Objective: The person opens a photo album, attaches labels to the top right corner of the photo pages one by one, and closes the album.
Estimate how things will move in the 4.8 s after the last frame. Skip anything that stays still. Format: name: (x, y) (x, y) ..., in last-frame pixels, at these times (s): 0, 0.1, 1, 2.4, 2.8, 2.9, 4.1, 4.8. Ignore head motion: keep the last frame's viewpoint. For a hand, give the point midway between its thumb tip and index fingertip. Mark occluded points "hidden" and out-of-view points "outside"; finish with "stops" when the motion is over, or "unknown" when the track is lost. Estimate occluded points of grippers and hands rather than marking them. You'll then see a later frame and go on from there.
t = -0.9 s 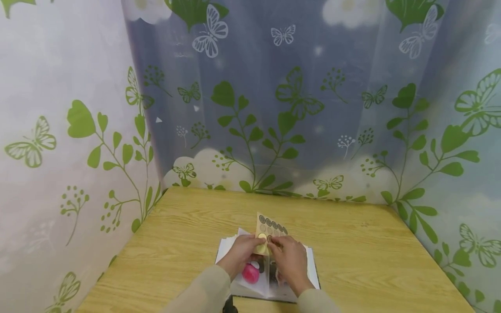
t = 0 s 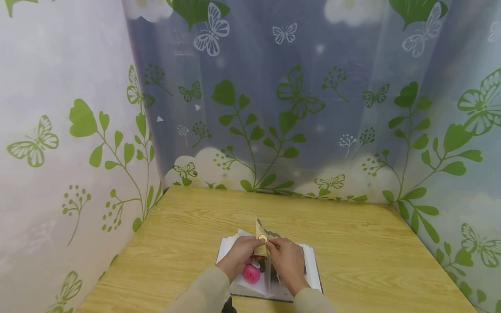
sheet of round stickers: (264, 236) (264, 236) (267, 236) (224, 223) (209, 225) (207, 226) stops
round brown sticker: (268, 241) (268, 241) (276, 238) (291, 244) (290, 245) (290, 245) (288, 245) (284, 245)
left hand: (266, 237) (266, 237) (265, 239) (218, 223) (199, 226) (195, 227) (257, 237) (255, 261)
right hand: (267, 237) (267, 238) (275, 233) (295, 238) (294, 237) (294, 237) (292, 240) (286, 237)

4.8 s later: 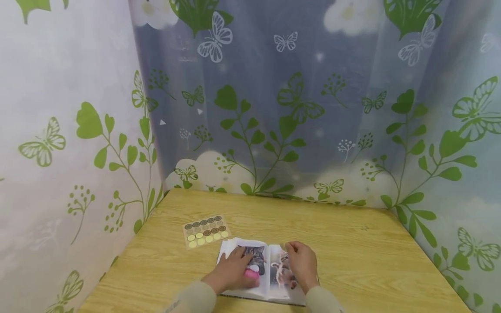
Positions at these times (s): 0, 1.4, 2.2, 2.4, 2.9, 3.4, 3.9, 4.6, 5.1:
round brown sticker: (284, 247) (265, 241) (261, 248) (261, 248) hidden hidden hidden hidden hidden
right hand: (286, 239) (266, 236) (260, 244) (261, 245) (258, 249) (256, 245) (255, 250) stops

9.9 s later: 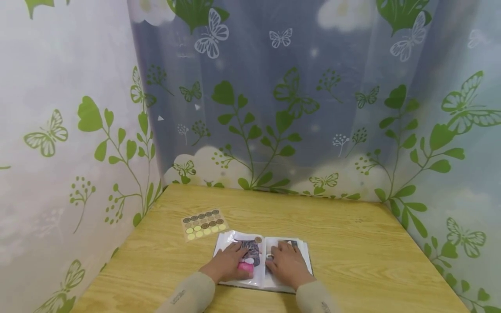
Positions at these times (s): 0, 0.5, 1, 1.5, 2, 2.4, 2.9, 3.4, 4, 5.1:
left hand: (250, 256) (250, 255) (251, 254) (241, 246) (225, 239) (212, 232) (199, 225) (193, 221) (194, 224) (194, 227)
right hand: (268, 250) (277, 254) (279, 258) stops

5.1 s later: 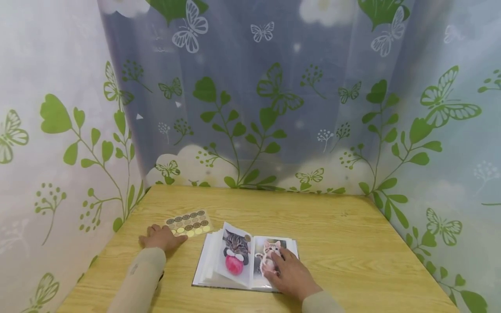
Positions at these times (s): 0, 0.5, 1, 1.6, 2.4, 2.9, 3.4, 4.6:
sheet of round stickers: (189, 224) (189, 225) (189, 225) (188, 224) (189, 220) (190, 210) (203, 199) (252, 199)
round brown sticker: (189, 227) (189, 227) (188, 227) (186, 227) (183, 224) (186, 214) (200, 203) (246, 203)
left hand: (180, 229) (181, 228) (183, 229) (182, 230) (181, 229) (183, 217) (196, 205) (243, 207)

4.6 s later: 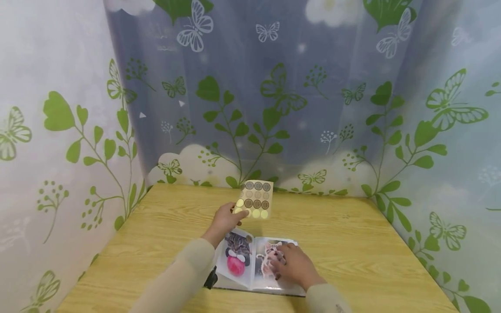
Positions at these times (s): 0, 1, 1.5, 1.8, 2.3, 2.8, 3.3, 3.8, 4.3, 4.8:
sheet of round stickers: (255, 200) (269, 220) (273, 215) (269, 215) (269, 221) (265, 220) (261, 220) (258, 219) (259, 224) (260, 224)
round brown sticker: (248, 203) (266, 221) (272, 219) (269, 217) (268, 221) (266, 223) (269, 226) (268, 227) (271, 231) (273, 232)
left hand: (245, 208) (248, 213) (253, 210) (258, 216) (260, 222) (259, 223) (264, 226) stops
right hand: (273, 249) (288, 232) (290, 230) (287, 230) (287, 233) (284, 226) (269, 224) (267, 225) (269, 228) (273, 227)

